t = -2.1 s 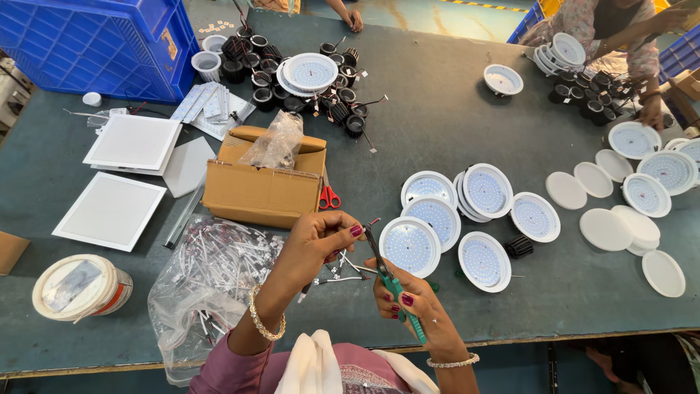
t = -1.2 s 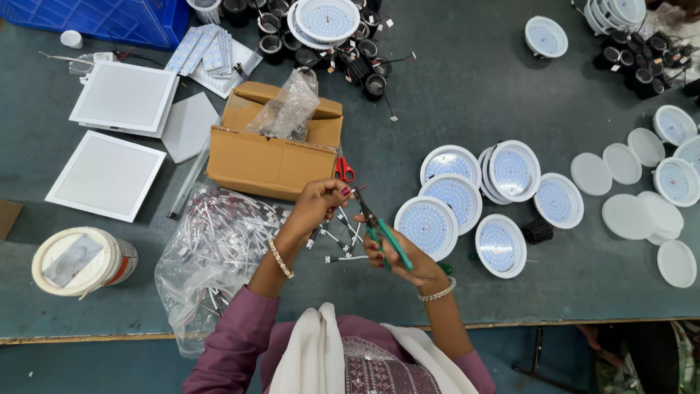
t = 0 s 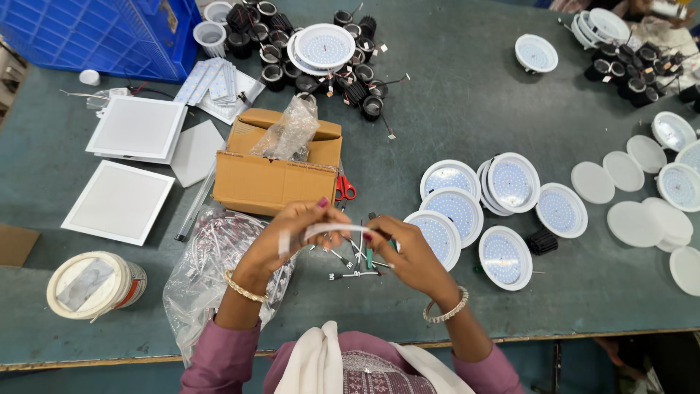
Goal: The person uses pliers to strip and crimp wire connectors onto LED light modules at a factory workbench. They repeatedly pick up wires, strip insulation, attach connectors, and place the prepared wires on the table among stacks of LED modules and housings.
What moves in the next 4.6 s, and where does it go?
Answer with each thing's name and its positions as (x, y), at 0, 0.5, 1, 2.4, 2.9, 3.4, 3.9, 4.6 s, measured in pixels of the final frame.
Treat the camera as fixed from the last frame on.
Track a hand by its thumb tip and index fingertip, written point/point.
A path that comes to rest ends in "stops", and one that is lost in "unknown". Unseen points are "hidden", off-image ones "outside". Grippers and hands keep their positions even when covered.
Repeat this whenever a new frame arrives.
white connector wire: (326, 228) (323, 213) (357, 366) hidden hidden (285, 253) (295, 261) (492, 284)
left hand: (328, 205)/(346, 216) (309, 173)/(316, 188) (339, 346)/(322, 374) unknown
right hand: (365, 233)/(364, 234) (338, 237)/(337, 238) outside/(383, 386) outside/(409, 373) (525, 280)/(511, 280) (351, 255)/(347, 253) (351, 250)/(348, 246) (488, 289)/(479, 281)

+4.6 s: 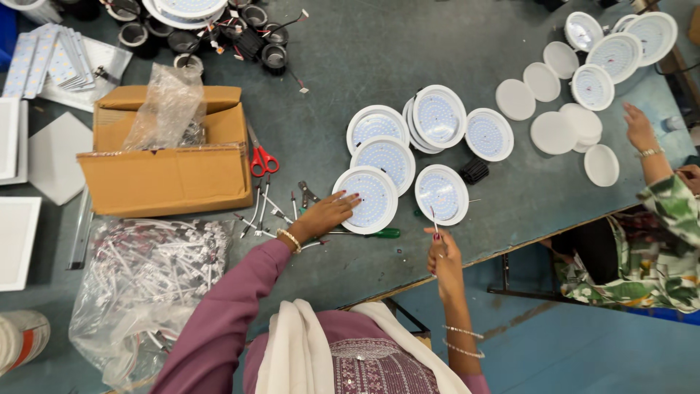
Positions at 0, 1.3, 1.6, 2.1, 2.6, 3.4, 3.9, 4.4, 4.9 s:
green-handled wire stripper pliers: (310, 197) (310, 197) (310, 197) (310, 197) (311, 223) (341, 303) (339, 305) (331, 300) (327, 296)
round white LED module: (364, 199) (311, 164) (305, 170) stops
white connector wire: (436, 232) (381, 225) (366, 224) (359, 229) stops
white connector wire: hidden hidden hidden (264, 214) (242, 243) (294, 264) (290, 265) (283, 264) (267, 273)
green-handled screwdriver: (365, 232) (365, 232) (365, 232) (359, 243) (358, 256) stops
left hand: (342, 218)/(350, 212) (310, 191)/(322, 178) (295, 200)/(293, 191) (282, 216)/(276, 218) (245, 246)/(256, 248) (296, 268)/(296, 264) (294, 266)/(295, 264) (288, 267)/(290, 262) (272, 279)/(273, 273)
right hand: (434, 238)/(425, 231) (372, 226)/(367, 220) (360, 225)/(354, 220) (361, 256)/(356, 238) (301, 232)/(323, 210) (355, 366)/(316, 272) (344, 363)/(311, 272) (370, 285)/(303, 279) (347, 310)/(304, 280)

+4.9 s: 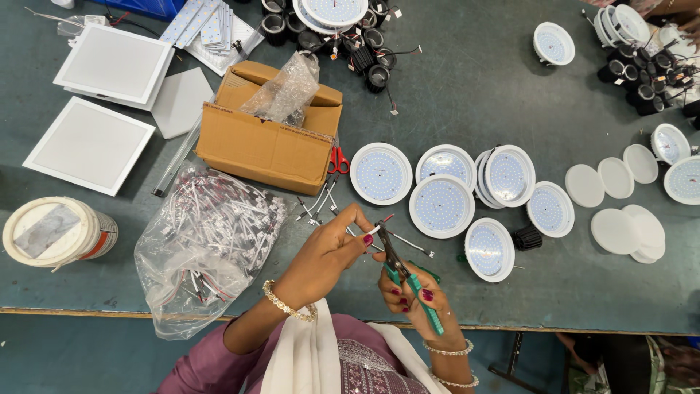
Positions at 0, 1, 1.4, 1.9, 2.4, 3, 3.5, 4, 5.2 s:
green-handled wire stripper pliers: (402, 276) (398, 278) (394, 280) (396, 280) (395, 281) (391, 282) (386, 270) (368, 231) (351, 230)
white connector wire: (363, 234) (357, 235) (355, 231) (352, 230) (351, 230) (349, 232) (345, 221) (306, 194) (350, 190)
left hand: (367, 240)/(367, 237) (370, 235)/(365, 227) (366, 232)/(366, 224) (360, 231)/(365, 228) (361, 231)/(364, 228) (360, 234)/(363, 235) (353, 223)/(356, 227) (317, 189)/(325, 193) (342, 170)/(357, 180)
right hand: (423, 290)/(376, 259) (403, 293)/(374, 254) (400, 347)/(372, 247) (430, 269)/(371, 252) (418, 308)/(369, 260) (412, 306)/(369, 262) (387, 279)/(362, 246) (368, 251)/(372, 216) (355, 213)/(345, 221)

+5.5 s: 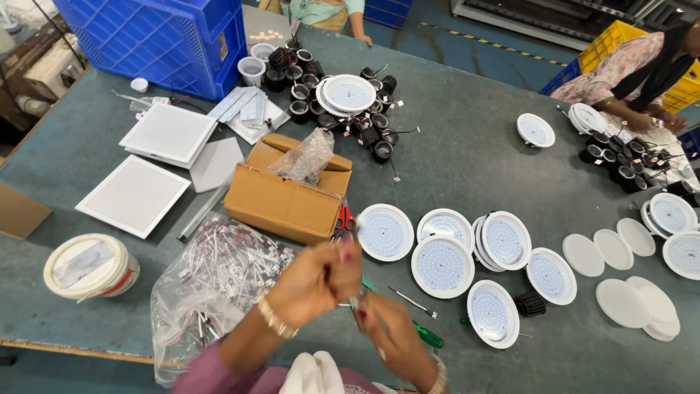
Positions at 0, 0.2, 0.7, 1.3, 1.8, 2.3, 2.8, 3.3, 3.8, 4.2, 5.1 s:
green-handled wire stripper pliers: (367, 285) (367, 285) (367, 285) (367, 285) (367, 285) (367, 285) (370, 276) (409, 298) (427, 305) (427, 307) (432, 311)
white connector wire: (355, 274) (371, 324) (169, 208) (318, 271) (380, 276) (433, 301) stops
white connector wire: hidden hidden hidden hidden hidden (343, 248) (347, 250) (367, 253) (386, 264) (388, 268) (394, 271)
left hand: (346, 256)/(337, 263) (357, 327)/(343, 337) (189, 221)/(193, 233) (318, 258)/(324, 256) (357, 261)/(355, 258) (343, 264)/(344, 255) (343, 260)/(347, 260) (362, 258)/(370, 258) (385, 267)/(390, 269) (386, 274)/(394, 273) (391, 278)/(400, 275)
right hand: (361, 313)/(361, 320) (368, 373)/(368, 367) (564, 303)/(548, 311) (356, 282)/(351, 276) (390, 290)/(386, 293) (405, 313)/(410, 300) (364, 293)/(380, 270) (403, 307)/(388, 287) (427, 353)/(394, 286) (427, 354)/(395, 285) (440, 326)/(398, 300)

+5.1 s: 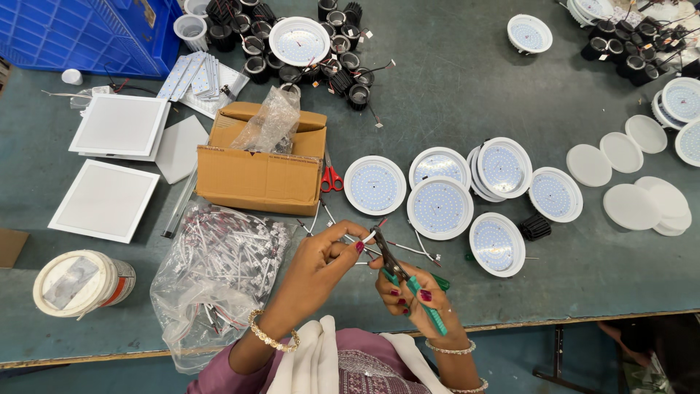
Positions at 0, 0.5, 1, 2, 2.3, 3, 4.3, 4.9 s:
green-handled wire stripper pliers: (404, 279) (399, 281) (390, 287) (392, 286) (391, 288) (378, 276) (359, 232) (359, 232)
white connector wire: (359, 242) (352, 250) (343, 246) (344, 243) (343, 244) (332, 236) (347, 271) (302, 218)
left hand: (356, 251)/(366, 244) (355, 255)/(361, 245) (357, 246)/(354, 240) (350, 245)/(356, 246) (350, 247)/(357, 249) (341, 234)/(343, 238) (342, 258)/(346, 269) (301, 201)/(307, 213)
right hand: (417, 291)/(374, 266) (415, 300)/(374, 270) (411, 297)/(366, 261) (445, 304)/(367, 269) (414, 310)/(367, 275) (379, 278)/(362, 254) (356, 273)/(358, 270) (338, 250)/(333, 261)

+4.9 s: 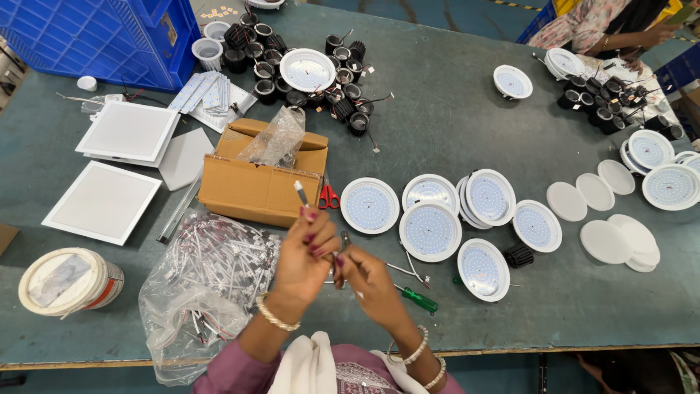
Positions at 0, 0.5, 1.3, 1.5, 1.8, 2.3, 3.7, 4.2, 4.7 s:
green-handled wire stripper pliers: (347, 245) (347, 245) (347, 245) (347, 245) (347, 245) (347, 245) (409, 254) (408, 260) (412, 274)
white connector wire: (316, 224) (346, 342) (318, 253) (335, 254) (362, 264) (415, 259) stops
white connector wire: hidden hidden hidden hidden (321, 250) (318, 257) (364, 242) (365, 250) (341, 239)
left hand: (311, 213)/(316, 225) (339, 324)/(325, 358) (312, 245)/(315, 241) (333, 246)/(334, 244) (354, 254)/(350, 253) (324, 265)/(326, 259) (356, 247)/(352, 243) (343, 240)/(324, 221) (346, 239)/(353, 239)
right hand: (342, 261)/(336, 273) (352, 378)/(335, 362) (389, 263)/(384, 260) (368, 260)/(361, 253) (367, 276)/(362, 278) (405, 287)/(411, 275) (395, 251)/(391, 249) (392, 254)/(388, 256) (388, 287)/(389, 244)

